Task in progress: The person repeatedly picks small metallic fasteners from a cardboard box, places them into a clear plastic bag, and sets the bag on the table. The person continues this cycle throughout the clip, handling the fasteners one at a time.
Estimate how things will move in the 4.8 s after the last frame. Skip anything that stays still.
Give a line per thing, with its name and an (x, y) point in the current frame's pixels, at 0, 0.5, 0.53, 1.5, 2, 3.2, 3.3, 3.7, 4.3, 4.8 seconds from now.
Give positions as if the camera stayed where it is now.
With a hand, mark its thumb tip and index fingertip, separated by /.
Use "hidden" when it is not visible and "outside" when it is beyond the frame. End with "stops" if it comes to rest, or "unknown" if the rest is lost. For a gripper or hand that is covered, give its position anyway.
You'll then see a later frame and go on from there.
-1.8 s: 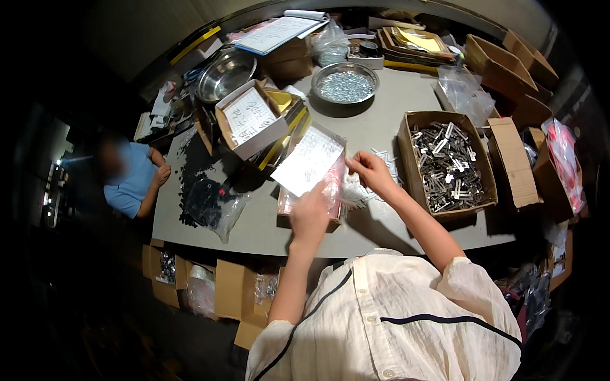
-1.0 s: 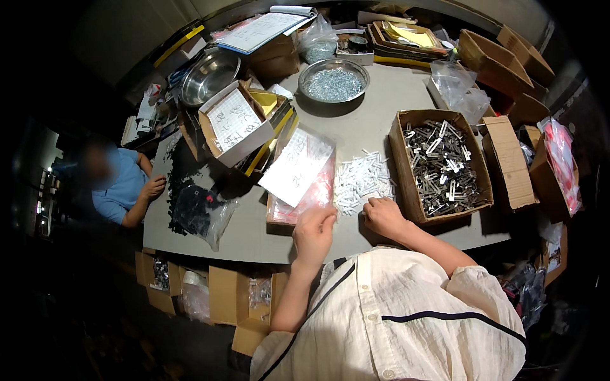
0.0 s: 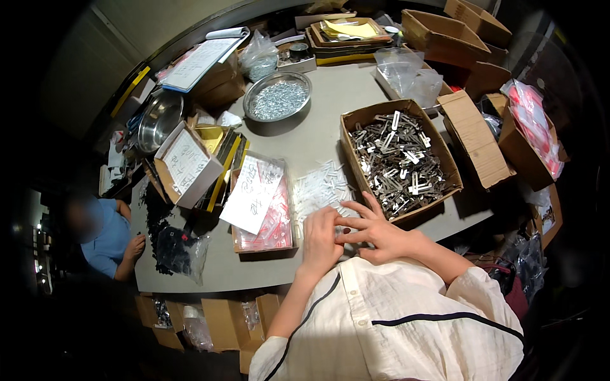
small clear plastic bag: (345, 240) (343, 242) (343, 242) (341, 242) (341, 241) (347, 235) (346, 235) (342, 227) (341, 216) (345, 221)
slotted metal fasteners: hidden hidden hidden hidden (386, 164) (369, 224) (372, 222) (369, 208) (349, 212) (342, 227)
left hand: (339, 230)/(336, 215) (357, 245)/(347, 229) (356, 246)/(347, 229) (353, 244)/(347, 232) (353, 242)/(347, 231) (357, 208)/(360, 202) (358, 209)/(361, 203) (349, 205)/(350, 196) (347, 212)/(341, 200) (359, 223)/(351, 198)
right hand: (366, 245)/(342, 237) (392, 173)/(388, 166) (390, 172)/(386, 165) (390, 170)/(389, 167) (385, 174)/(387, 169) (377, 206)/(372, 198) (376, 206)/(371, 198) (364, 197)/(360, 199) (365, 215)/(371, 211) (356, 224)/(352, 219)

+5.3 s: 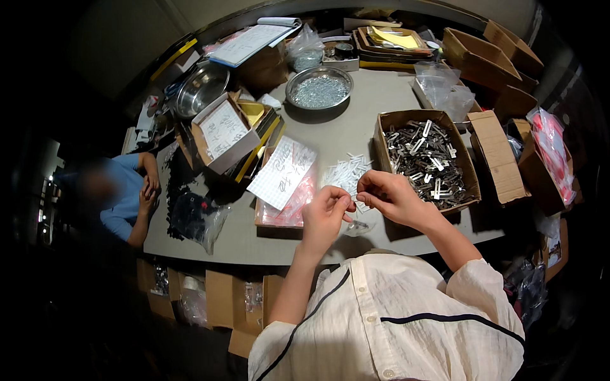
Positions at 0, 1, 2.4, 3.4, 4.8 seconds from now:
small clear plastic bag: (356, 218) (351, 233) (359, 229) (365, 225) (355, 235)
left hand: (347, 198)/(348, 197) (349, 239)/(347, 229) (352, 236)/(350, 231) (362, 239)/(361, 231) (361, 237)/(359, 231)
right hand: (362, 199)/(363, 192) (361, 234)/(368, 233) (368, 233)/(362, 213) (374, 221)/(374, 206) (366, 225)/(374, 219)

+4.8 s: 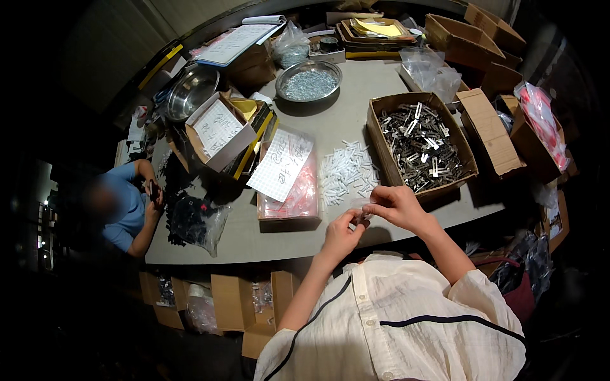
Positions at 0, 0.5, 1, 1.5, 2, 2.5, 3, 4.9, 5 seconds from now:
small clear plastic bag: (360, 218) (354, 209) (333, 218) (298, 223) (260, 257) (264, 294) stops
small clear plastic bag: hidden hidden hidden hidden hidden hidden (307, 192) (353, 200) (354, 201)
slotted metal fasteners: (359, 220) (357, 214) (329, 221) (301, 228) (260, 259) (265, 296) hidden hidden hidden
left hand: (365, 222)/(362, 216) (346, 204)/(346, 200) (329, 213)/(327, 212) (283, 221)/(288, 219) (244, 262)/(249, 256) (252, 297)/(251, 295) (260, 247)/(258, 241) (348, 192)/(338, 195) (352, 198)/(339, 200)
right hand: (370, 208)/(377, 201) (366, 208)/(370, 201) (338, 218)/(341, 209) (312, 217)/(314, 213) (312, 206)/(317, 188) (320, 191)/(310, 183) (308, 192)/(306, 186) (365, 201)/(355, 190) (371, 198)/(358, 182)

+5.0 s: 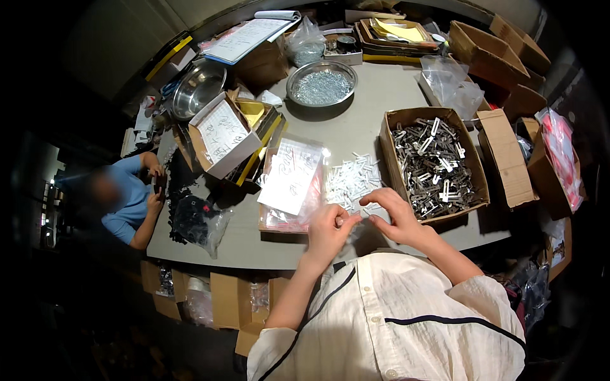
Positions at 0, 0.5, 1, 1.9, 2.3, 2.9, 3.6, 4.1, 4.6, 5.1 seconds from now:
small clear plastic bag: (357, 222) (353, 233) (347, 234) (358, 227) (375, 230) (361, 226) (356, 228) stops
white plastic wall plugs: hidden hidden (372, 200) (362, 224) hidden hidden hidden hidden hidden hidden
left hand: (356, 218)/(343, 219) (352, 230)/(350, 217) (357, 236)/(348, 220) (367, 228)/(364, 216) (378, 227)/(377, 218) (369, 225)/(367, 218) (367, 227)/(363, 222) stops
right hand: (376, 221)/(364, 203) (376, 244)/(357, 235) (376, 213)/(375, 208) (381, 227)/(370, 222) (397, 244)/(378, 235) (420, 182)/(420, 175) (442, 173)/(443, 168) (445, 183)/(445, 180) (461, 172)/(460, 175) (464, 175)/(462, 176)

